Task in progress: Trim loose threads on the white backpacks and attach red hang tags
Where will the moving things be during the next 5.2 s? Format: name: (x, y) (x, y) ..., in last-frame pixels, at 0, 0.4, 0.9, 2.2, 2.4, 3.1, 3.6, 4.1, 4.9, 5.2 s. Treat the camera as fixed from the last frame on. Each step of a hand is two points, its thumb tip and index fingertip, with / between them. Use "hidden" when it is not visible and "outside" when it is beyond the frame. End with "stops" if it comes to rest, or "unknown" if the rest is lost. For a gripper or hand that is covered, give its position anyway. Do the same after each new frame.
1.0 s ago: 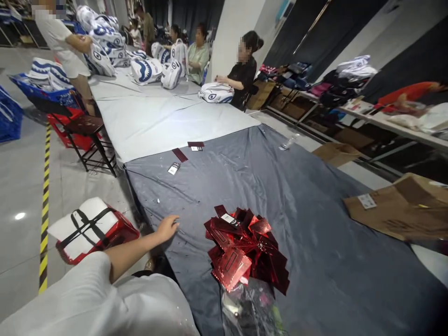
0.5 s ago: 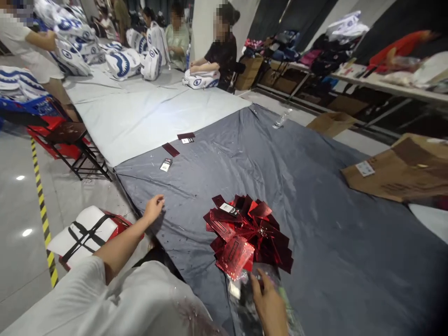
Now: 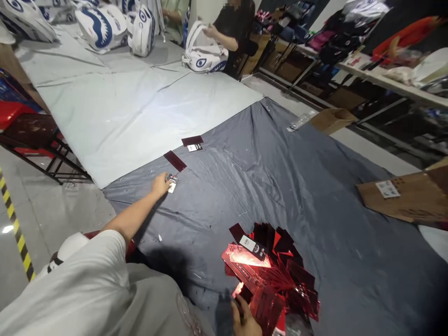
red foil hang tag: (175, 161) (177, 160) (181, 176) (217, 254) stops
black and white barcode tag: (171, 184) (179, 175) hidden (229, 265) (229, 265) (229, 265) (229, 265) (229, 265) (240, 310) (233, 325)
red foil hang tag: (193, 140) (193, 140) (193, 140) (184, 172) (182, 185) (204, 220) (208, 233) (208, 247) stops
black and white barcode tag: (195, 147) (195, 147) (195, 147) (179, 174) (177, 188) (196, 217) (199, 229) (194, 233) stops
green thread snips: hidden hidden (199, 204) (205, 260) (208, 271) outside outside outside outside outside
left hand: (172, 181)/(168, 177) (169, 167)/(170, 169) (195, 185)/(197, 191) (181, 173)/(179, 172) (180, 187)/(177, 187) (197, 218)/(192, 213) (196, 226)/(196, 213) (217, 281)/(229, 264) (238, 304)/(242, 298) (231, 312)/(229, 312)

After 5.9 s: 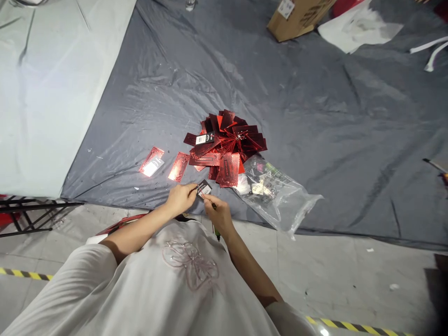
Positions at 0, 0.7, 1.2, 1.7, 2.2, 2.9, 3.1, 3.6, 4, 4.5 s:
black and white barcode tag: (204, 189) (199, 190) (199, 189) (197, 191) (199, 170) (190, 160) (182, 152) (203, 175) (194, 169) (198, 173)
green thread snips: (217, 231) (214, 226) (212, 232) (210, 235) (210, 205) (212, 201) (216, 213) (212, 194) (212, 201) (212, 192)
left hand: (195, 191)/(198, 189) (198, 191)/(201, 189) (198, 183)/(199, 186) (195, 184)/(197, 186) (199, 177)/(200, 168) (187, 161)/(186, 159) (181, 152)/(181, 150) (206, 193)/(208, 179) (198, 177)/(197, 176) (199, 178)/(200, 178)
right hand: (205, 200)/(198, 198) (205, 196)/(199, 199) (200, 197)/(195, 202) (197, 198)/(193, 203) (203, 170)/(199, 172) (193, 169)/(189, 171) (196, 181)/(191, 179) (220, 162)/(221, 164) (215, 166)/(212, 168) (205, 180)/(199, 182)

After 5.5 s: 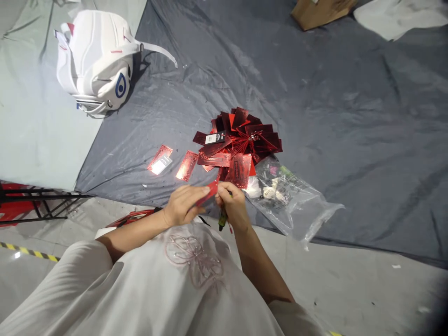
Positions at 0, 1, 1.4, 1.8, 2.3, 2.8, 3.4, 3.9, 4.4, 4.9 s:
red foil hang tag: (187, 165) (195, 183) (199, 181) (200, 181) (187, 213) (184, 218) (182, 222) (180, 221) stops
green thread snips: (223, 217) (224, 222) (221, 225) (224, 226) (220, 226) (218, 233) (218, 229) stops
left hand: (201, 200)/(205, 185) (181, 176)/(185, 174) (192, 177)/(194, 172) (188, 173)/(187, 169) (204, 189)/(205, 189) (203, 195)/(203, 196) (202, 196)/(202, 198) (204, 197)/(202, 195) (198, 188)/(200, 190) (203, 197)/(204, 194)
right hand: (217, 186)/(216, 191) (218, 193)/(217, 200) (212, 193)/(210, 197) (219, 194)/(216, 198) (211, 195)/(209, 201) (205, 201)/(203, 208) (204, 203)/(200, 207) (208, 199)/(203, 202) (205, 198)/(201, 202) (206, 200)/(206, 200)

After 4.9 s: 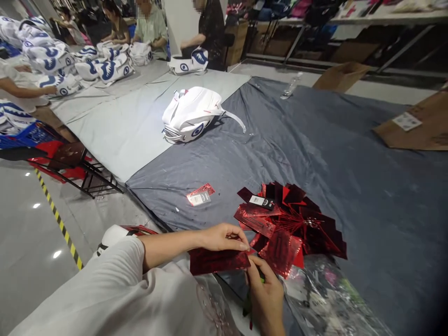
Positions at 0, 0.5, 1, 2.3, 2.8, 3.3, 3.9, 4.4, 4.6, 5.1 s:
bundle of shiny red hang tags: (290, 224) (290, 224) (290, 224) (289, 220) (403, 189) (374, 210) (262, 194) (266, 196) stops
red foil hang tag: (219, 260) (215, 256) (213, 257) (211, 236) (210, 219) (214, 220) (246, 231) (248, 221) (244, 234) (244, 234)
green thread snips: (249, 301) (251, 300) (255, 303) (293, 242) outside (427, 237) (355, 251) (323, 258) (332, 270) (315, 320)
left hand: (254, 254)/(248, 251) (250, 248)/(243, 247) (251, 248)/(246, 250) (218, 228)/(221, 231) (216, 213)/(215, 216) (213, 209)/(212, 211) (270, 222)/(267, 224) (284, 210)/(281, 209) (295, 214)/(295, 206) (327, 253)/(312, 245)
right hand: (247, 258)/(242, 259) (248, 261)/(242, 262) (248, 260)/(241, 261) (300, 215)/(302, 216) outside outside/(444, 196) (304, 207)/(309, 209) (331, 229)/(328, 234) (333, 236)/(330, 240) (301, 261)/(300, 269)

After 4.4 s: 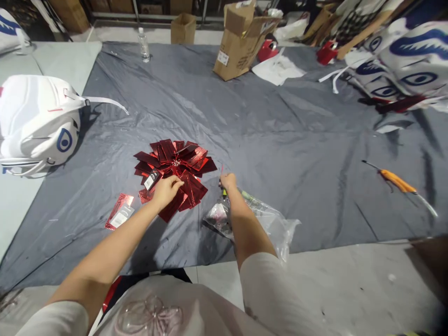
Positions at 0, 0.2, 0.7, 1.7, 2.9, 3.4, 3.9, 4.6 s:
red foil hang tag: (171, 207) (175, 220) stops
black and white barcode tag: (122, 217) (122, 217) (122, 217) (122, 217) (130, 213) (141, 236) (149, 239) (155, 238)
green thread snips: (224, 193) (227, 205) (216, 295) (209, 326) (165, 289) (159, 293) (168, 297) (173, 300)
left hand: (182, 183)/(181, 183) (186, 185)/(184, 177) (199, 228)/(196, 217) (162, 246)/(180, 234) (128, 221)/(129, 216) (135, 248)/(141, 236) (145, 251)/(151, 238) (147, 256)/(156, 238)
right hand: (218, 169)/(219, 173) (217, 179)/(217, 184) (192, 245)/(197, 249) (185, 268)/(189, 268) (145, 250)/(147, 254) (140, 249)/(142, 255) (150, 252)/(149, 257) (154, 255)/(151, 254)

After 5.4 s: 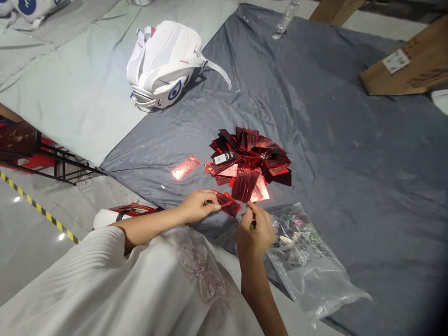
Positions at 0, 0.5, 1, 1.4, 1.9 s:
red foil hang tag: (185, 167) (185, 167) (190, 161) (204, 196) (220, 198)
black and white barcode tag: (218, 202) (216, 212) (201, 210) (214, 209) (213, 225)
green thread snips: (252, 227) (221, 236) (220, 234) (222, 226) (226, 239)
left hand: (221, 207)/(217, 211) (219, 197)/(217, 201) (196, 162)/(190, 155) (214, 183)/(214, 182) (213, 198)/(222, 197)
right hand: (246, 209)/(240, 201) (217, 203)/(214, 200) (215, 201)/(213, 202) (220, 191)/(217, 194) (224, 200)/(220, 204)

